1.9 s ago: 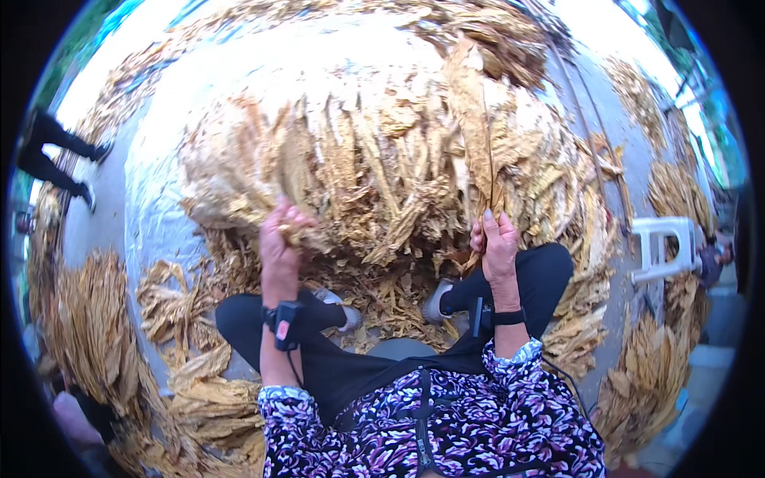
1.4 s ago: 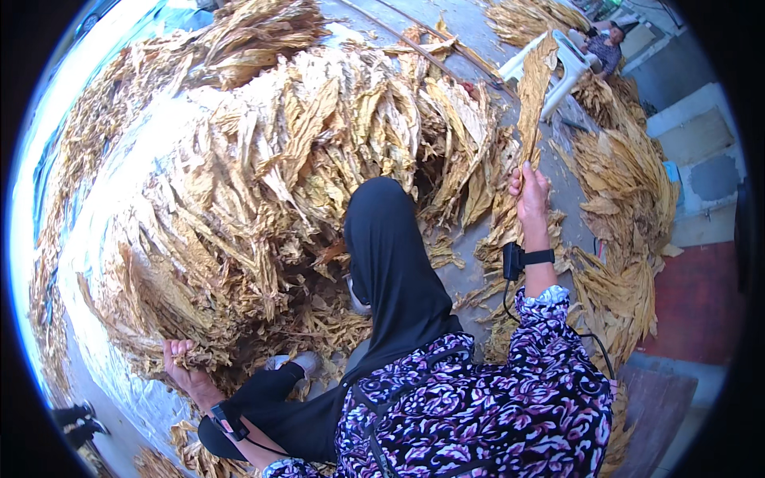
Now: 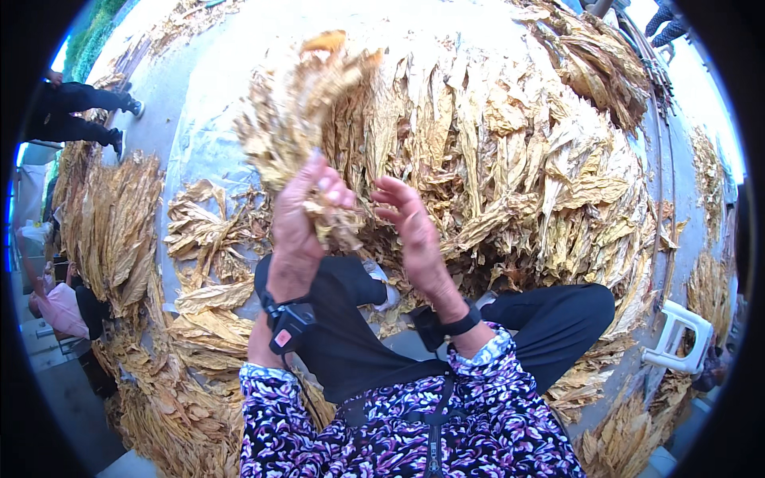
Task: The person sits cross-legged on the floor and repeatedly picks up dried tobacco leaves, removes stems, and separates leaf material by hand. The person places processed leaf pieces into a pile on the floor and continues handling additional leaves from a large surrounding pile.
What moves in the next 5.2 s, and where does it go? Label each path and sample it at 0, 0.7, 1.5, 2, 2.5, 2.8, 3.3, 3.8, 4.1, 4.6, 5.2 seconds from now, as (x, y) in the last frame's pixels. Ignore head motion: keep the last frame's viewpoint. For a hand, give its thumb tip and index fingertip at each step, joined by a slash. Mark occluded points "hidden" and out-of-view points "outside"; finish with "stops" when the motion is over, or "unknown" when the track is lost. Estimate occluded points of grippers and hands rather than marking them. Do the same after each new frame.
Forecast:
bunch of dried tobacco leaves: (293, 125) (274, 132) (295, 121) (303, 122) (347, 160) (361, 152) (357, 129) (357, 126) (338, 127) (316, 119) (325, 106)
long golden tobacco leaf: hidden (414, 110) (483, 120) (511, 111) (489, 155) (490, 158) (411, 158) hidden hidden hidden hidden
left hand: (311, 152)/(317, 173) (307, 157)/(312, 171) (343, 158)/(345, 169) (362, 169)/(363, 181) (422, 235)/(420, 239) (440, 238)/(437, 240) (444, 210)/(446, 213) (437, 200)/(438, 198) (428, 177)/(429, 177) (438, 192)/(432, 194) (440, 187)/(430, 185)
right hand: (407, 202)/(387, 181) (417, 166)/(422, 170) (500, 211)/(511, 203) (518, 223)/(507, 222) (506, 235)/(483, 232) (510, 236)/(485, 236) (460, 258)/(461, 242) (518, 237)/(514, 250) (523, 243)/(519, 229) (456, 233)/(452, 233) (458, 231)/(457, 227)

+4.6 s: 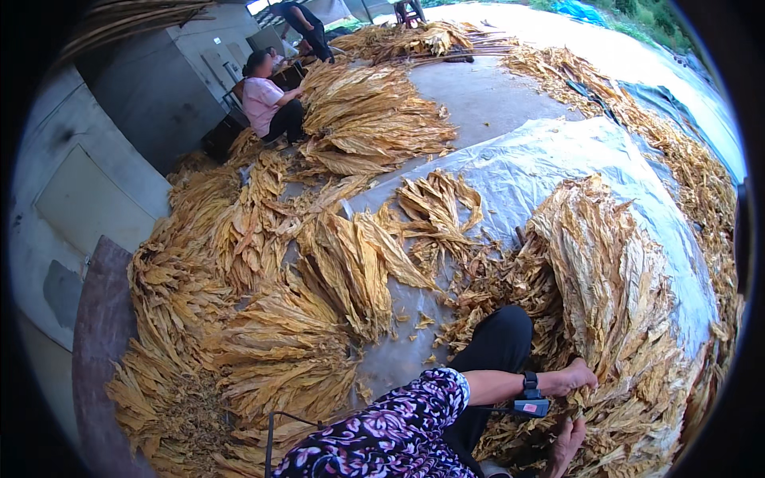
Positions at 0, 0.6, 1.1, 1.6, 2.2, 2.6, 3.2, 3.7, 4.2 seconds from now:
bunch of dried tobacco leaves: (598, 275) (605, 273) (607, 275) (606, 288) (606, 260) (603, 275) (606, 315) (608, 332) (606, 329)
pale yellow tobacco leaf: hidden hidden hidden hidden (615, 339) (664, 389) (631, 399) (625, 393) (633, 387)
left hand: (595, 387)/(590, 384) (596, 385)/(591, 379) (602, 377)/(597, 375) (592, 367)/(589, 368) (595, 312)/(589, 321) (596, 328)/(592, 335) (577, 401)/(573, 400) (570, 428)/(572, 424) (564, 426)/(565, 422)
right hand: (573, 418)/(570, 416) (573, 419)/(574, 416) (567, 433)/(573, 426) (579, 393)/(584, 383) (572, 381)/(573, 386) (593, 457)/(592, 450) (581, 447)/(576, 437) (572, 432)/(570, 422) (593, 413)/(594, 418)

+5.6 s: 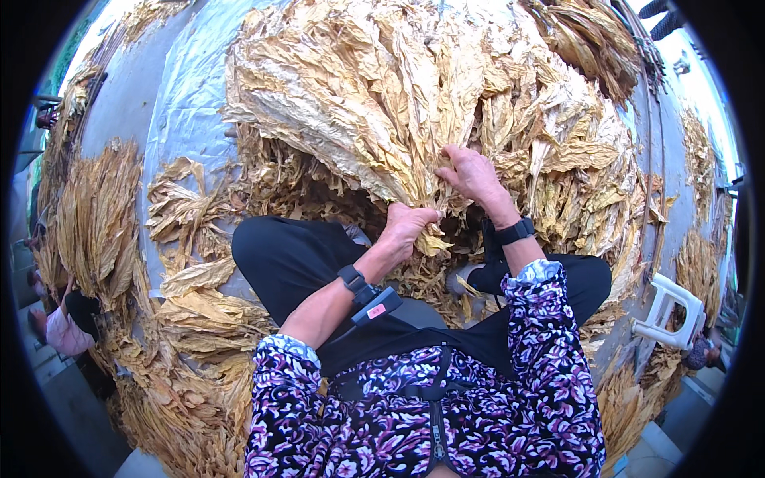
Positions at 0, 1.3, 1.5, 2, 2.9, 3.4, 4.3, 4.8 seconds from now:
bunch of dried tobacco leaves: (353, 110) (339, 110) (337, 112) (335, 114) (330, 116) (335, 116) (338, 115) (342, 109)
pale yellow tobacco leaf: (457, 102) (423, 101) (422, 102) hidden hidden hidden hidden hidden
narrow tan tobacco leaf: hidden hidden hidden (390, 121) (421, 104) (428, 123) (409, 116) hidden
left hand: (439, 213)/(436, 204) (427, 189)/(435, 201) (428, 189)/(440, 202) (437, 199)/(440, 201) (436, 216)/(434, 207) (432, 216)/(429, 206) (434, 208)/(432, 205) (435, 219)/(433, 210)
right hand: (439, 170)/(447, 156) (436, 208)/(437, 196) (426, 218)/(429, 205) (452, 205)/(448, 199) (465, 202)/(454, 203) (467, 212)/(461, 222) (439, 207)/(446, 213) (448, 155)/(444, 164)

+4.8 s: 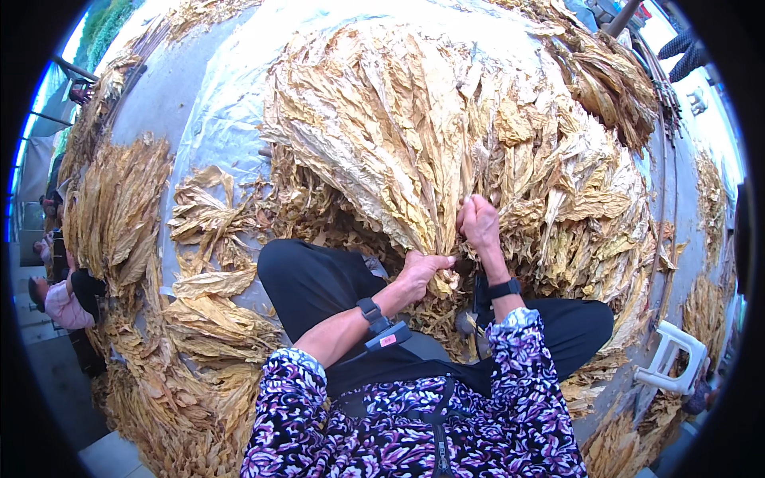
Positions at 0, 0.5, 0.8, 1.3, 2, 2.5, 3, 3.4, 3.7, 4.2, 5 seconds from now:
bunch of dried tobacco leaves: (377, 146) (374, 148) (376, 151) (366, 152) (371, 154) (353, 160) (362, 159) (360, 156) (368, 161) (369, 161) (464, 150)
thin dried tobacco leaf: (469, 131) (487, 108) (405, 167) hidden hidden hidden hidden hidden hidden hidden hidden
long thick-stemmed tobacco leaf: hidden hidden hidden hidden hidden (432, 120) (451, 145) (446, 131) (477, 159) (487, 168) (660, 335)
left hand: (453, 259)/(452, 251) (453, 256)/(452, 254) (449, 240)/(450, 249) (449, 254)/(448, 254) (452, 253)/(449, 253) (456, 258)/(453, 258) (453, 260)/(453, 261) (454, 261)/(453, 255) (457, 267)/(456, 258) (452, 272)/(449, 265) (427, 213)/(420, 218)
right hand: (470, 199)/(466, 208) (496, 188)/(486, 194) (446, 257)/(453, 260) (471, 228)/(471, 232) (478, 218)/(480, 213) (455, 181)/(452, 183) (458, 179)/(454, 183) (451, 194)/(455, 183) (476, 199)/(464, 193) (490, 199)/(466, 195) (634, 347)/(620, 329)

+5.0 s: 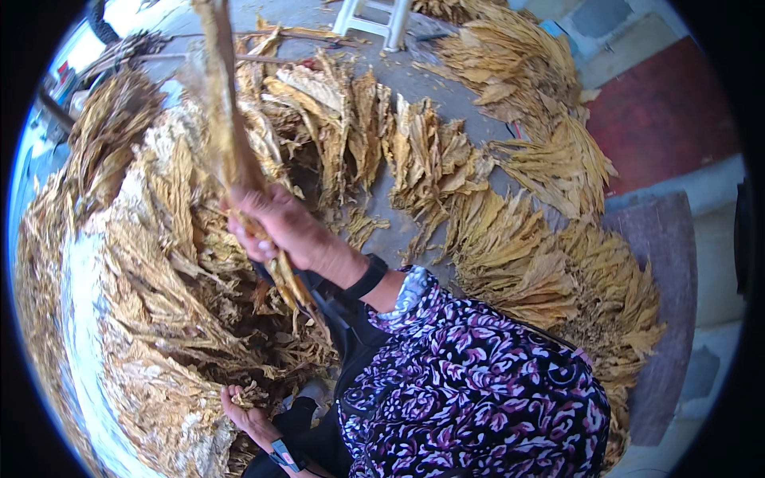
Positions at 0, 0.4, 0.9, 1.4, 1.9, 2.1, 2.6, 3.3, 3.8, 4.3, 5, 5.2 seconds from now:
bunch of dried tobacco leaves: (161, 364) (148, 340) (141, 358) (146, 450) outside outside outside (172, 454) (188, 449) (180, 462) outside outside
long thick-stemmed tobacco leaf: (229, 137) (477, 134) (561, 150) hidden hidden hidden hidden hidden hidden hidden hidden hidden
broad pale tobacco leaf: hidden hidden hidden hidden (136, 430) (134, 429) (137, 430) (139, 407) (143, 464) outside hidden hidden
left hand: (222, 386)/(227, 394) (217, 379)/(208, 373) (229, 385)/(221, 379) outside/(201, 472) outside outside (179, 459)/(184, 459) (209, 429)/(211, 426) (228, 407)/(225, 402) (213, 439)/(215, 435) (207, 469)/(214, 469) (212, 452)/(214, 450)
right hand: (240, 199)/(230, 224) (462, 163)/(449, 170) (522, 146)/(515, 151) (296, 158)/(282, 163) (205, 392)/(208, 379) (203, 393)/(205, 385) (218, 359)/(220, 363) (225, 337)/(223, 339) (201, 386)/(204, 390) (199, 385)/(202, 386) (225, 364)/(226, 372) (222, 351)/(227, 369)

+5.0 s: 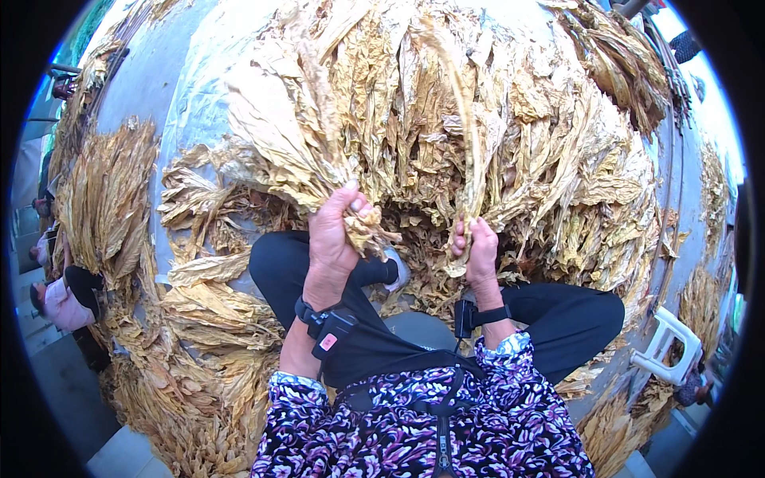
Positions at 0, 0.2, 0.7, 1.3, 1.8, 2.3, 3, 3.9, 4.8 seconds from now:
bunch of dried tobacco leaves: (287, 137) (312, 134) (340, 148) (348, 156) (344, 157) (350, 158) (350, 157) (265, 124) (252, 100)
long cream tobacco leaf: (470, 137) (483, 139) (486, 149) (419, 145) (422, 139) (428, 142) (429, 135) hidden hidden
narrow dried tobacco leaf: hidden hidden hidden hidden hidden hidden hidden (439, 106) (455, 79)
left hand: (348, 182)/(350, 194) (378, 197)/(378, 199) (420, 239)/(418, 238) (429, 246)/(426, 229) (423, 252)/(414, 234) (420, 260)/(413, 244) (422, 258)/(414, 241) (311, 173)/(317, 184) (289, 140)/(303, 164)
right hand: (468, 220)/(456, 217) (483, 219)/(459, 217) (480, 246)/(471, 222) (440, 239)/(443, 212) (427, 230)/(423, 197) (479, 157)/(483, 146) (472, 156)/(467, 155) (437, 178)/(432, 178) (422, 111)/(426, 112)

